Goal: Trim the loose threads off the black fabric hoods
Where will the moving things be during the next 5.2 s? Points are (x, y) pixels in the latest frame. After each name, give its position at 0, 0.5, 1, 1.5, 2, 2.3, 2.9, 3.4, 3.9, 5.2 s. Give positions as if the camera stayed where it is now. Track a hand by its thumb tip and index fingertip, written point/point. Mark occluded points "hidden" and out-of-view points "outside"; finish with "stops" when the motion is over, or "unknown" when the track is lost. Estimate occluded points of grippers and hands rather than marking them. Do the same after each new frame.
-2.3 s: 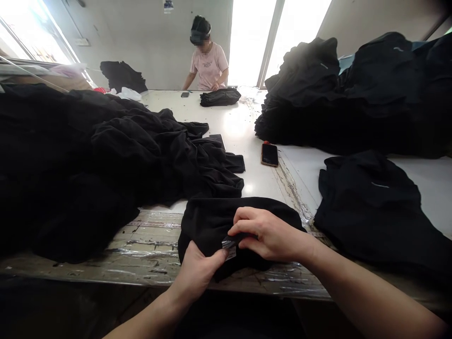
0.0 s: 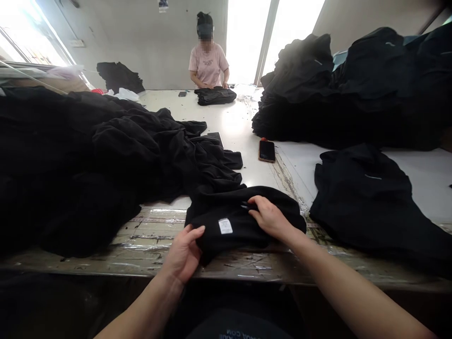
black fabric hood: (240, 217) (245, 213) (245, 219) (246, 220) (246, 220) (248, 218) (248, 218) (248, 215) (245, 218) (244, 226)
small black thread snips: (249, 206) (242, 242) (236, 253) (235, 258) (241, 259) (255, 244) (256, 240) (251, 240) (256, 252) (300, 200)
left hand: (209, 228)/(207, 221) (213, 237)/(214, 241) (215, 241)/(222, 244) (217, 242)/(226, 247) (219, 240)/(220, 239) (228, 248)/(226, 234) (233, 226)/(231, 241) (237, 226)/(238, 237) (234, 237)/(237, 248) (199, 217)/(195, 220)
right hand: (251, 212)/(247, 206) (233, 242)/(234, 228) (236, 258)/(230, 251) (239, 257)/(229, 253) (231, 261)/(233, 258) (237, 246)/(234, 244) (241, 245)/(240, 247) (257, 242)/(250, 237) (249, 253)/(249, 246) (286, 198)/(288, 189)

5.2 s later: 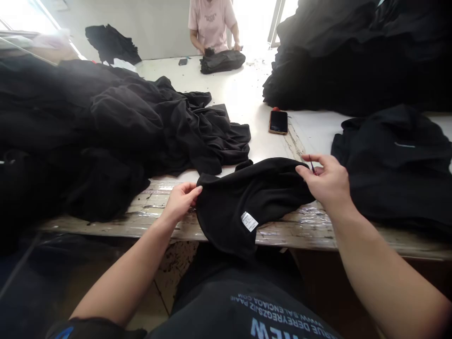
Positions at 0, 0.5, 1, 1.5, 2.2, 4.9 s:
black fabric hood: (251, 196) (261, 138) (263, 177) (259, 184) (256, 181) (284, 236)
small black thread snips: (313, 169) (399, 107) (264, 214) (265, 235) (263, 234) outside
left hand: (205, 188)/(202, 192) (199, 152)/(194, 151) (236, 228)/(239, 224) (225, 190)/(222, 197) (224, 199)/(220, 190) (119, 157)/(135, 149)
right hand: (297, 168)/(300, 159) (357, 118)/(355, 106) (257, 216)/(256, 212) (263, 231)/(260, 234) (262, 231)/(259, 233) outside/(439, 189)

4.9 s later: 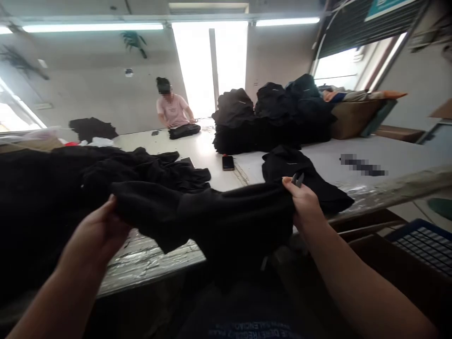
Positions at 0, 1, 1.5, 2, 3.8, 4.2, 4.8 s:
black fabric hood: (219, 221) (182, 222) (174, 215) (137, 184) (293, 113) (298, 175) (294, 176)
small black thread snips: (298, 181) hidden hidden hidden (383, 85) (356, 181) (311, 146)
left hand: (118, 199)/(128, 193) (143, 218)/(146, 219) (133, 207)/(138, 217) (101, 142)/(99, 141) (244, 116)/(241, 111) (275, 190)/(274, 192) (270, 172)/(270, 169)
right hand: (279, 176)/(279, 181) (237, 208)/(233, 206) (242, 196)/(235, 194) (247, 193)/(247, 180) (357, 84)/(355, 88) (341, 175)/(348, 180) (307, 147)/(309, 147)

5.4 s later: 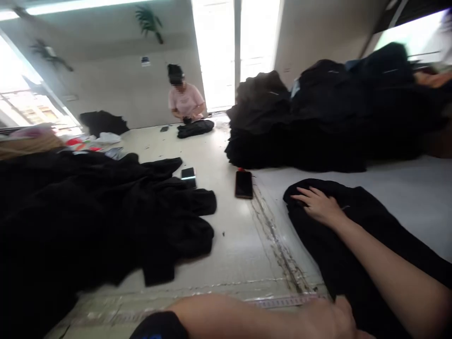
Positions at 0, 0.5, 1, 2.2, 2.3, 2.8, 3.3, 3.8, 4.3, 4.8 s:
black fabric hood: hidden hidden (27, 241) outside outside outside (197, 333) outside outside outside
small black thread snips: hidden hidden hidden (300, 312) (288, 292) outside (239, 297) outside outside outside
left hand: outside/(353, 328) outside (37, 240)/(32, 226) outside/(58, 318) outside/(61, 309) outside outside outside outside outside

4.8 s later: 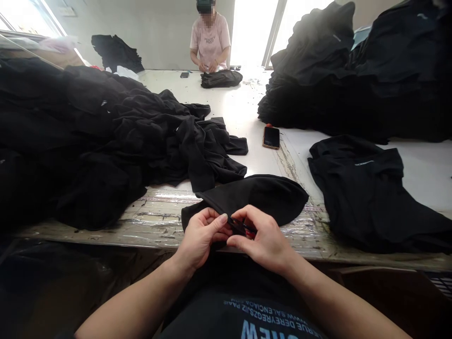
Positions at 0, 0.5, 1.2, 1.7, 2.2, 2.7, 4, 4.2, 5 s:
black fabric hood: (249, 200) (248, 199) (247, 207) (248, 205) (247, 207) (247, 204) (242, 213) (242, 213) (239, 166)
small black thread snips: (242, 227) (253, 220) (257, 220) (249, 221) (263, 211) hidden (326, 232) (328, 236) (354, 149)
left hand: (228, 214)/(224, 219) (237, 231)/(233, 218) (239, 209)/(235, 220) (241, 212)/(237, 222) (236, 206)/(233, 218) (233, 205)/(232, 217) (224, 206)/(222, 218) (187, 214)/(180, 238) unknown
right hand: (233, 232)/(234, 224) (235, 231)/(234, 224) (253, 224)/(247, 216) (254, 225)/(248, 221) (257, 217)/(257, 210) (250, 219)/(245, 223) (287, 225)/(287, 237) (304, 223)/(306, 246) (328, 148)/(324, 150)

